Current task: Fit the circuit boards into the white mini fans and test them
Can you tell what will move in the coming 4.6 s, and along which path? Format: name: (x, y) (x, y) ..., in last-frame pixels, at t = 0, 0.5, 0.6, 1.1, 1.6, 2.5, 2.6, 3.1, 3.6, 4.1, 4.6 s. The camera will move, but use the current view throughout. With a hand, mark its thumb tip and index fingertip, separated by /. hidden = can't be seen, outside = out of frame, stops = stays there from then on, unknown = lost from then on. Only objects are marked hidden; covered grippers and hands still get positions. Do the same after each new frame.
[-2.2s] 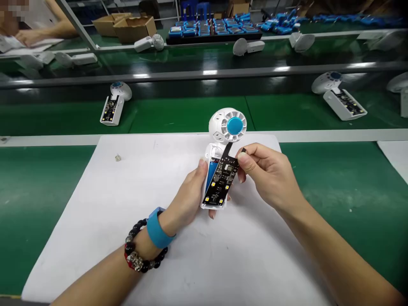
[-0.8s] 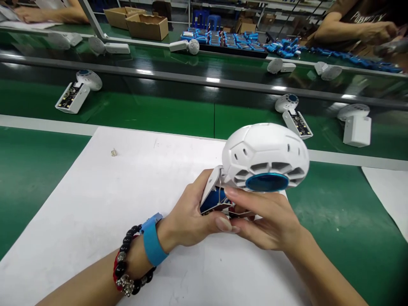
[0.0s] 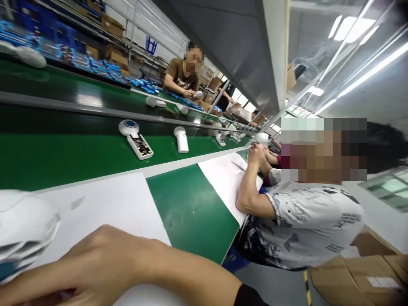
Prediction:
white mini fan with circuit board: outside outside (7, 274) (18, 270) outside (8, 266) (16, 262) (57, 235) (69, 239) (45, 248) outside

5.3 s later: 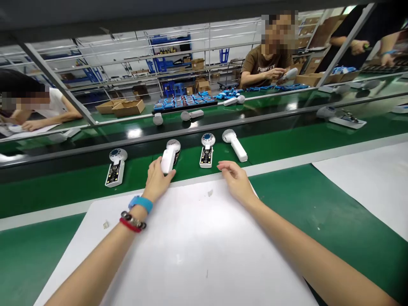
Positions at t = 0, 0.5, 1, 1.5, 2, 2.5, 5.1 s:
white mini fan with circuit board: (170, 156) (184, 178) (193, 186) (196, 185) (205, 195) (205, 199) (192, 213)
left hand: (173, 172)/(163, 159) (167, 193)/(176, 184) (179, 220)/(174, 195) (180, 218)/(178, 192) (189, 215)/(194, 198) (193, 216)/(200, 201) (177, 217)/(198, 217)
right hand: (221, 170)/(217, 169) (208, 173)/(205, 175) (224, 171)/(198, 193) (210, 203)/(206, 191) (215, 209)/(211, 188) (209, 206)/(206, 177) (201, 215)/(202, 212)

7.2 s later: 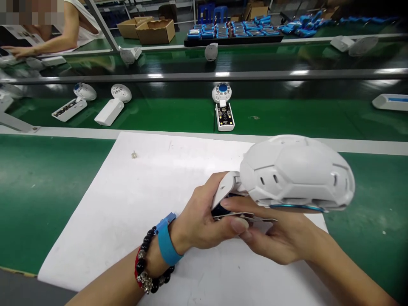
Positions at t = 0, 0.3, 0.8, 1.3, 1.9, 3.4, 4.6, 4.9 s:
white mini fan with circuit board: (274, 185) (282, 190) (275, 178) (251, 163) (240, 164) (266, 171) (264, 169) (261, 163)
left hand: (245, 225)/(243, 176) (248, 229)/(242, 178) (248, 218)/(241, 177) (232, 199)/(237, 173) (214, 170)/(236, 175) (255, 218)/(244, 177) (236, 213)/(233, 166) (233, 203)/(233, 167)
right hand: (241, 222)/(221, 216) (239, 223)/(230, 218) (237, 218)/(229, 205) (233, 211)/(233, 190) (239, 183)/(239, 181) (247, 219)/(228, 198) (244, 209)/(239, 202) (238, 198)/(243, 188)

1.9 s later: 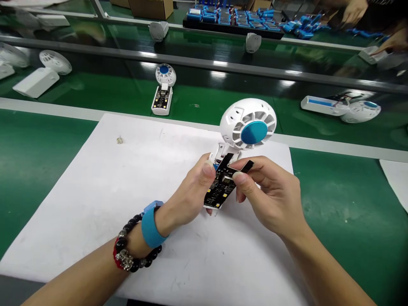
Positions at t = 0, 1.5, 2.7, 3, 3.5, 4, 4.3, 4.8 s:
white mini fan with circuit board: (235, 155) (260, 163) (260, 160) (257, 154) (238, 158) (238, 157) (244, 162) (245, 161)
left hand: (208, 159)/(229, 166) (245, 208)/(237, 169) (229, 203)/(228, 157) (226, 193)/(228, 158) (220, 169)/(227, 159) (244, 193)/(233, 180) (247, 197)/(237, 185) (247, 198)/(235, 187)
right hand: (232, 175)/(232, 172) (237, 209)/(220, 188) (236, 198)/(231, 192) (230, 189)/(237, 178) (226, 168)/(228, 162) (239, 152)/(236, 147) (237, 155)/(231, 155) (238, 152)/(233, 158)

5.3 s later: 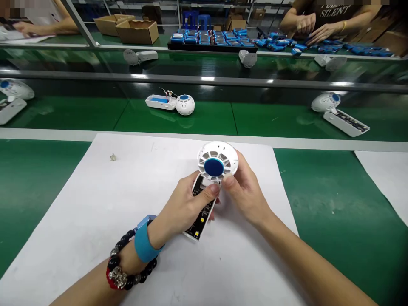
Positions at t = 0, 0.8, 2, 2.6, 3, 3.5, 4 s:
white mini fan with circuit board: (210, 187) (217, 186) (231, 170) (231, 174) (218, 179) (216, 186) (215, 186)
left hand: (224, 181)/(217, 185) (216, 172)/(220, 186) (229, 198)/(227, 189) (237, 200)/(226, 194) (221, 172)/(222, 185) (227, 188)/(220, 183) (229, 186)/(220, 183)
right hand: (221, 174)/(217, 148) (234, 166)/(222, 154) (254, 138)/(227, 146) (252, 138)/(226, 146) (234, 150)/(214, 152) (231, 153)/(213, 166) (228, 152)/(209, 162)

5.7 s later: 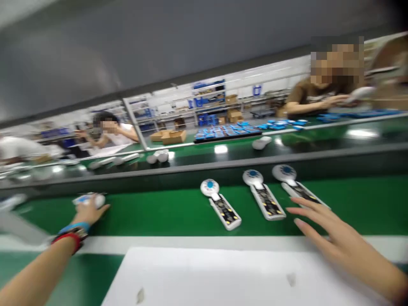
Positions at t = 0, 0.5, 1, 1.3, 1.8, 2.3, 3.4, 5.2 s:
white mini fan with circuit board: (89, 201) (108, 232) hidden (366, 264) (305, 209) (368, 216) (312, 208) (315, 201)
right hand: (296, 225)/(286, 214) (309, 244)/(291, 240) unknown

